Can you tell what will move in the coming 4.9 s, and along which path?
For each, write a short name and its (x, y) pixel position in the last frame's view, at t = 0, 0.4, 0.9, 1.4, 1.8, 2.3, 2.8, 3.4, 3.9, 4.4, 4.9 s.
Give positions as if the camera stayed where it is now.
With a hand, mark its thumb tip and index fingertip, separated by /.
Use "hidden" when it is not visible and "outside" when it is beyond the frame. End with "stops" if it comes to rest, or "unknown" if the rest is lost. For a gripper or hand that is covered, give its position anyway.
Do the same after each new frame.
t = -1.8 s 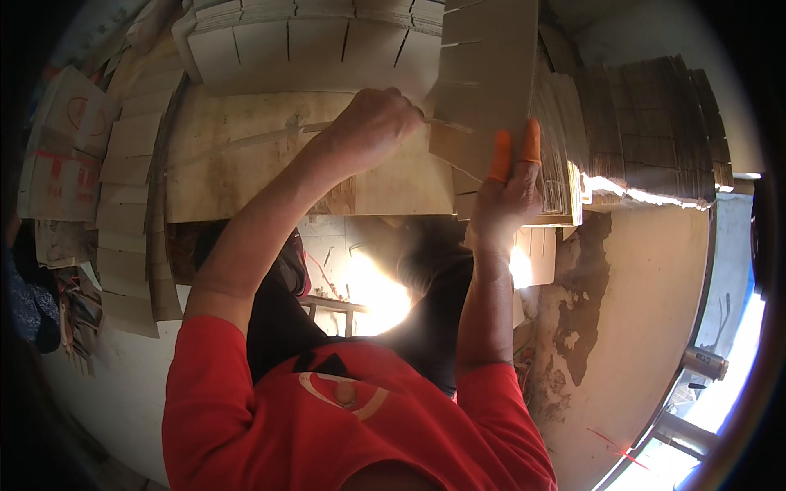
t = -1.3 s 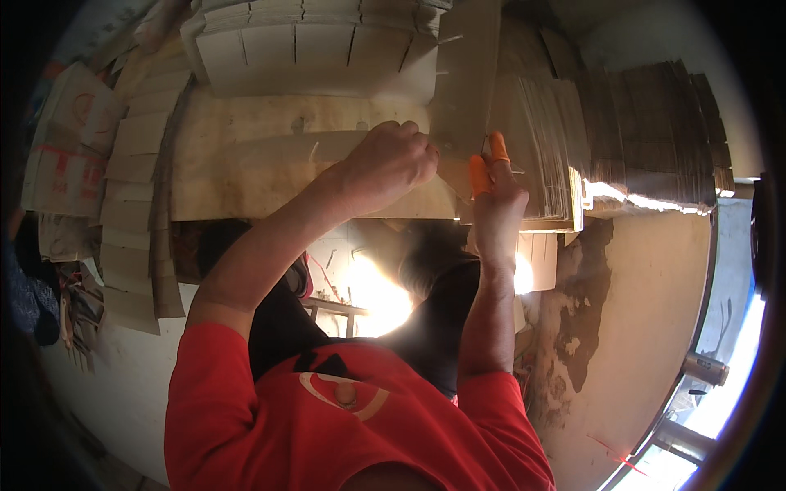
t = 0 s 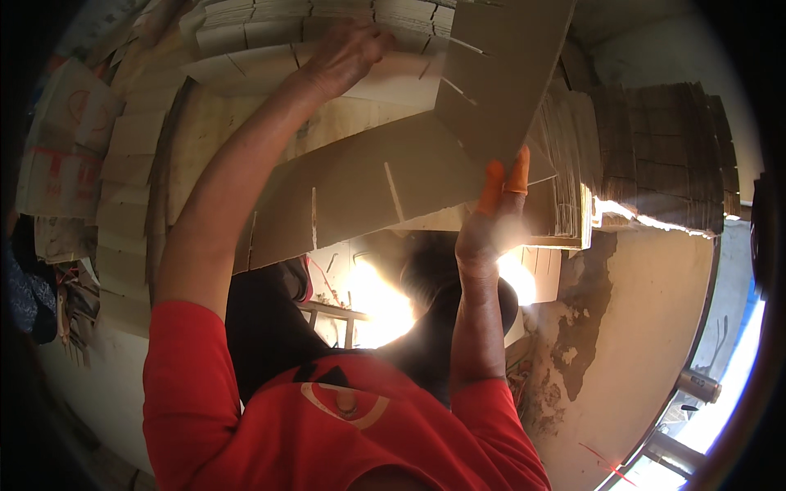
short slotted cardboard divider: (497, 80) (497, 83) (489, 105) (490, 117) (487, 104) (480, 104) (483, 110) (478, 125) (478, 115) stops
long slotted cardboard strip: (356, 187) (355, 192) (359, 206) (355, 230) (361, 238) (351, 245) (352, 249) (352, 237) (352, 244) (351, 249) (344, 253)
long slotted cardboard strip: (301, 69) (305, 80) (303, 134) (353, 193) (363, 186) (348, 194) (352, 197) (352, 201) (355, 211) (353, 215) (344, 221)
long slotted cardboard strip: (301, 33) (301, 33) (301, 33) (301, 33) (301, 33) (296, 59) (300, 83) (297, 164) (360, 171) (360, 168) (340, 188)
long slotted cardboard strip: hidden hidden hidden hidden hidden hidden (317, 57) (317, 57) (301, 49) (304, 60) (292, 66)
left hand: (364, 55)/(378, 48) (383, 74)/(391, 76) (409, 122)/(417, 124) (409, 101)/(406, 63) (377, 39)/(393, 25) (380, 36)/(386, 33) (394, 67)/(403, 69) (429, 123)/(432, 121) (385, 42)/(396, 17) (373, 40)/(386, 33) (387, 50)/(397, 45)
right hand: (489, 173)/(523, 147) (493, 180)/(526, 152) (489, 197)/(526, 161) (472, 212)/(509, 178) (480, 203)/(516, 177) (473, 210)/(511, 183) (478, 215)/(513, 184) (468, 221)/(496, 181) (469, 222)/(489, 192) (469, 219)/(491, 189) (464, 226)/(486, 196)

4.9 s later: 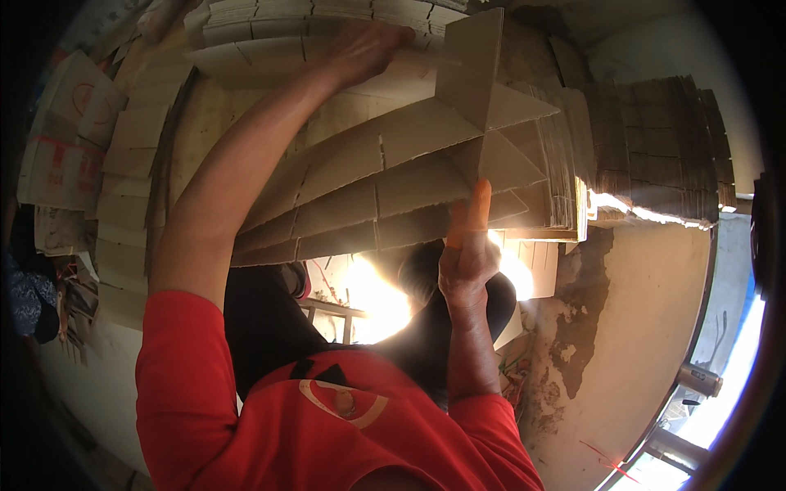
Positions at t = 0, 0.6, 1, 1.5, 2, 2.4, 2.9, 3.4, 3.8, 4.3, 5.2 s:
short slotted cardboard divider: (468, 104) (463, 115) (452, 118) (453, 119) (447, 126) (441, 122) (426, 128) (430, 140) stops
long slotted cardboard strip: (344, 239) (341, 240) (338, 239) (337, 237) (343, 227) (342, 218) (339, 218) (327, 206) (329, 196) (329, 196) (339, 204)
long slotted cardboard strip: (344, 205) (342, 209) (339, 207) (340, 206) (345, 197) (344, 192) (338, 192) (339, 182) (331, 171) stops
long slotted cardboard strip: (344, 160) (342, 164) (341, 167) (346, 167) (348, 171) (347, 159) (337, 156) (340, 149) (343, 143) (281, 131) (281, 131)
long slotted cardboard strip: (295, 61) (300, 69) (293, 85) (299, 96) (299, 96) (294, 102) (287, 108) (324, 96) (330, 93) (327, 82) (272, 88)
short slotted cardboard divider: hidden hidden (514, 162) (514, 162) (514, 162) (514, 162) (514, 162) (514, 162) (514, 162) (525, 144) (425, 185)
left hand: (385, 47)/(396, 43) (388, 63)/(400, 58) (383, 63)/(388, 61) (376, 76)/(386, 72) (382, 86)/(391, 80) (375, 85)/(387, 77) (374, 82)/(376, 72) (280, 144)/(282, 112) (270, 147)/(274, 134) (256, 107)/(260, 85) (322, 209)/(319, 195)
right hand: (461, 212)/(482, 180) (460, 217)/(479, 187) (459, 219)/(478, 182) (455, 223)/(474, 185) (419, 223)/(482, 170) (465, 212)/(475, 160) (458, 200)/(461, 155) (471, 182)/(466, 144) (519, 171)/(531, 154) (538, 188)/(555, 182) (515, 177)/(541, 125)

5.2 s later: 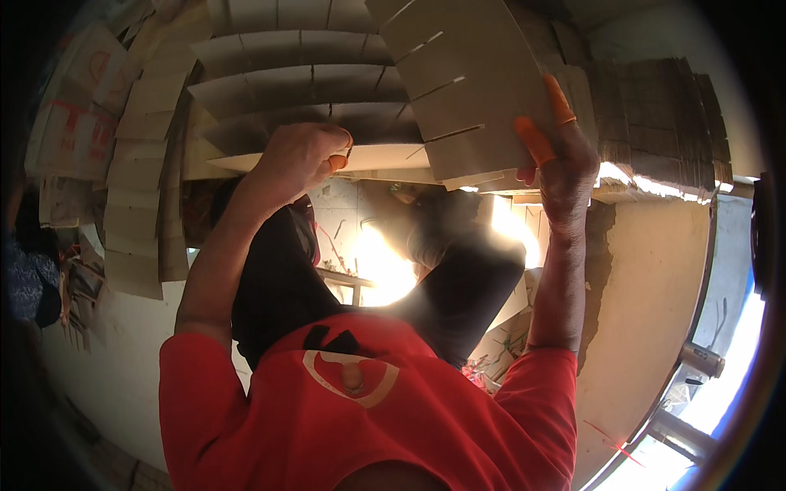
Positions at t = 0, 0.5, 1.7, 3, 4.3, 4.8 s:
long slotted cardboard strip: (359, 157) (359, 158) (359, 158) (355, 147) (344, 148) (344, 148)
long slotted cardboard strip: (344, 119) (342, 116) (317, 111) (317, 111) (356, 112) (358, 112)
short slotted cardboard divider: (467, 80) (455, 70) (407, 57) (386, 59) (403, 73) (401, 71)
left hand: (342, 160)/(340, 148) (348, 152)/(344, 142) (350, 154)/(352, 141) (347, 140)/(348, 136) (349, 103)/(351, 94) (351, 107)/(354, 92)
right hand: (524, 126)/(545, 83) (522, 121)/(540, 78) (508, 115)/(524, 65) (450, 125)/(449, 67) (446, 139)/(450, 85) (442, 134)/(454, 86)

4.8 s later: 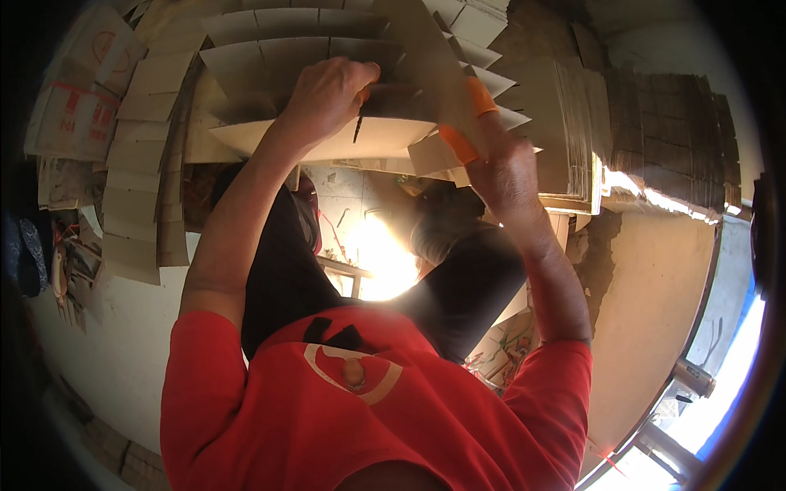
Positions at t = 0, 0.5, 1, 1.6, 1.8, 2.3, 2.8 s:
long slotted cardboard strip: (354, 137) (350, 143) (335, 133) stops
long slotted cardboard strip: (371, 101) (334, 99) stops
long slotted cardboard strip: (322, 54) (322, 54) (291, 54) (332, 64) (339, 61) (332, 63) (332, 63)
long slotted cardboard strip: (319, 23) (319, 23) (319, 23) (319, 23) (319, 23) (275, 41) (300, 33)
short slotted cardboard divider: (432, 64) (427, 61) (418, 60) (415, 61) (416, 55) (410, 59) (402, 52)
left hand: (364, 96)/(368, 80) (383, 136)/(380, 128) (388, 79)/(380, 63) (362, 56)/(355, 40) (339, 51)/(345, 33) (335, 56)/(345, 48) (332, 27)/(340, 9)
right hand: (459, 131)/(475, 82) (458, 106)/(459, 64) (452, 115)/(451, 76) (451, 129)/(452, 87) (451, 120)/(452, 77) (447, 120)/(444, 78) (445, 123)/(445, 78)

